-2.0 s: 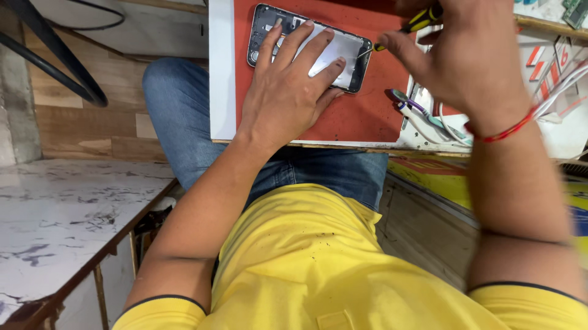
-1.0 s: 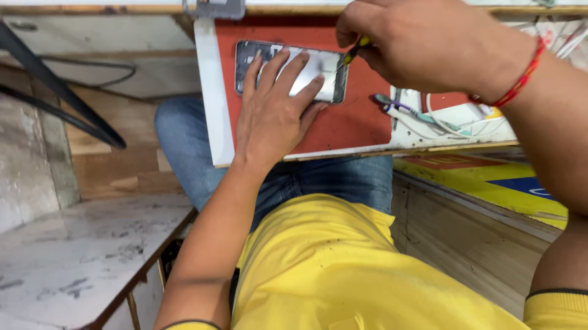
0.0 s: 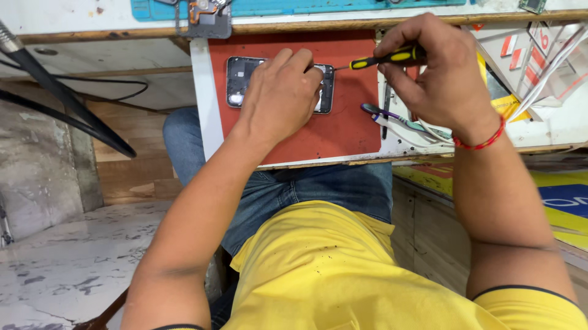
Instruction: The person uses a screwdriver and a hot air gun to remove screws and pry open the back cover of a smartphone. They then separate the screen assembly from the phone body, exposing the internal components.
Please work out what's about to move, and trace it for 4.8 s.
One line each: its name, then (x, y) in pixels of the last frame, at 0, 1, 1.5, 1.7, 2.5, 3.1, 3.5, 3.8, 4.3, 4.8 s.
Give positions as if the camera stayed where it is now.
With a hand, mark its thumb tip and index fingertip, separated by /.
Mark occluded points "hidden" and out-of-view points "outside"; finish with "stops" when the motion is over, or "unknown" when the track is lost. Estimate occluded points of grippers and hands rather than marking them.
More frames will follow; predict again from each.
yellow and black screwdriver: (384, 59) (415, 90) (382, 104) (368, 100) (362, 101) (349, 85) (333, 84) (335, 80) (333, 74) (343, 77)
left hand: (311, 90)/(307, 86) outside (317, 83)/(315, 70) (306, 116)/(305, 100) stops
right hand: (383, 65)/(395, 53) (416, 99)/(439, 95) (383, 107)/(403, 105) (362, 103)/(381, 104) (357, 103)/(373, 106) (341, 80)/(357, 74) (341, 86)/(331, 81) (344, 90)/(335, 76) (330, 79)/(325, 58) unknown

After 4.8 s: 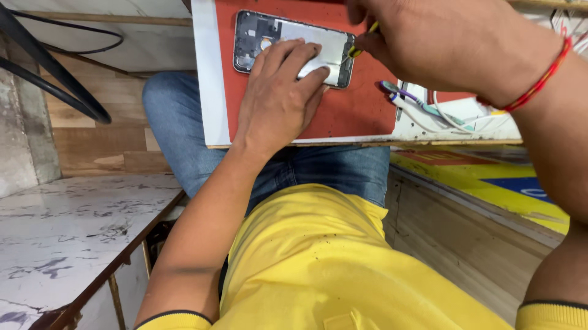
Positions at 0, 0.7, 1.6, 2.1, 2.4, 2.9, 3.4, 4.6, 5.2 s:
opened smartphone: (294, 50) (293, 52) (295, 60) (295, 60) (295, 51) (292, 50) (293, 51) (297, 37) (295, 42)
yellow and black screwdriver: (375, 46) (390, 51) (419, 76) (421, 78) (393, 94) (382, 93) (381, 79) (374, 47) (372, 44)
left hand: (321, 91)/(324, 72) (324, 84)/(327, 66) (353, 7)/outside unknown

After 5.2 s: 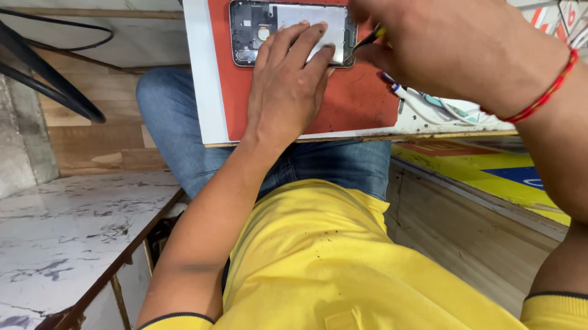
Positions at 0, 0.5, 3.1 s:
yellow and black screwdriver: (373, 38) (382, 39) (417, 58)
right hand: (374, 48)/(366, 36) (388, 46)/(388, 37) (423, 65)/(435, 68)

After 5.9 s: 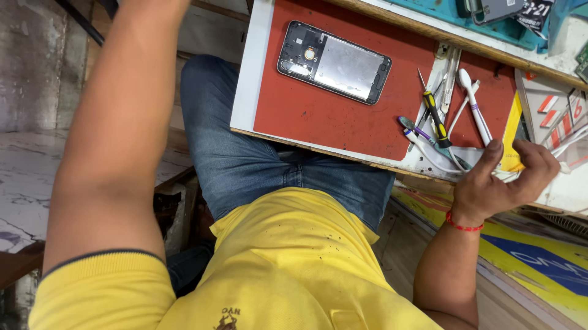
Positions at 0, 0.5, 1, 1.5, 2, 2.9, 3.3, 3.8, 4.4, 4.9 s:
opened smartphone: (334, 62) (334, 62) (331, 72) (330, 114) (340, 105) (338, 98) stops
blue electric rotary tool with metal rod: hidden (379, 162) (418, 171) (407, 152) (375, 128) (370, 121) (374, 120) (375, 118) (361, 121) (361, 120)
right hand: (495, 141)/(513, 146) (368, 175)/(387, 140) (424, 170)/(418, 144) (394, 159)/(407, 135) (361, 132)/(386, 108) (354, 128)/(383, 101) (359, 128)/(386, 98) (359, 122)/(384, 96) (346, 130)/(371, 100) (345, 130)/(367, 99)

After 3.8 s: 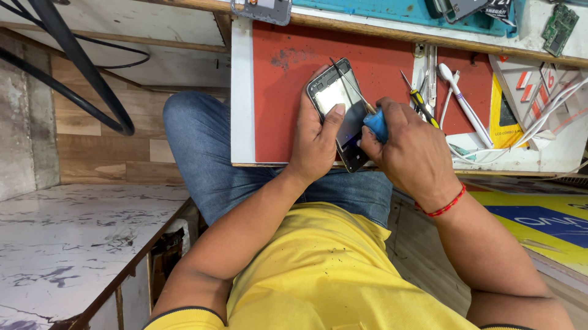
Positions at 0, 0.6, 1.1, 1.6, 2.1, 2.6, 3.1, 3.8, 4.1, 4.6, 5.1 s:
opened smartphone: (343, 115) (341, 114) (341, 115) (341, 114) (343, 116) (344, 115) (345, 115) (346, 116) (346, 115) (349, 115) (329, 98)
blue electric rotary tool with metal rod: (377, 125) (364, 130) (363, 129) (363, 132) (369, 132) (372, 127) (372, 127) (371, 128) (370, 126) (366, 127) (441, 110)
left hand: (339, 106)/(327, 70) (338, 107)/(325, 71) (339, 107)/(326, 72) (339, 109)/(327, 74) (341, 109)/(326, 73) (342, 109)/(326, 73) (342, 109)/(327, 73) (343, 110)/(329, 72) (344, 110)/(328, 74) (346, 110)/(331, 72) (309, 79)/(318, 71)
right hand: (362, 131)/(380, 103) (352, 141)/(370, 109) (351, 141)/(366, 109) (353, 144)/(366, 111) (357, 142)/(370, 110) (360, 140)/(374, 105) (360, 139)/(372, 106) (359, 139)/(369, 106) (358, 140)/(370, 106) (357, 143)/(365, 109) (424, 119)/(443, 91)

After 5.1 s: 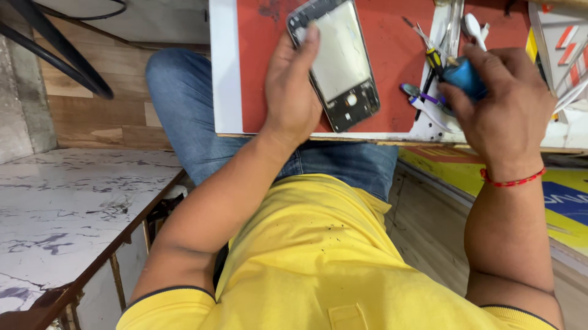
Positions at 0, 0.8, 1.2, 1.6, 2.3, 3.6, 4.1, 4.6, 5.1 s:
opened smartphone: (334, 60) (338, 63) (331, 66) (335, 76) (325, 74) stops
yellow and black screwdriver: (435, 64) (435, 64) (439, 72) (464, 70) (424, 105) (408, 88) stops
blue electric rotary tool with metal rod: (465, 76) (505, 89) (505, 89) (505, 89) (505, 89) hidden hidden hidden hidden
left hand: (311, 36)/(322, 27) (283, 37)/(312, 17) (303, 58)/(278, 16) (317, 85)/(293, 20) (338, 114)/(329, 45) (339, 116)/(327, 47) (339, 116)/(326, 43) stops
right hand: (442, 88)/(469, 53) (381, 130)/(391, 82) (443, 100)/(453, 85) (470, 96)/(477, 83) (429, 109)/(442, 107) (406, 98)/(420, 81) (407, 100)/(418, 84) (408, 103)/(422, 85) (414, 98)/(426, 86)

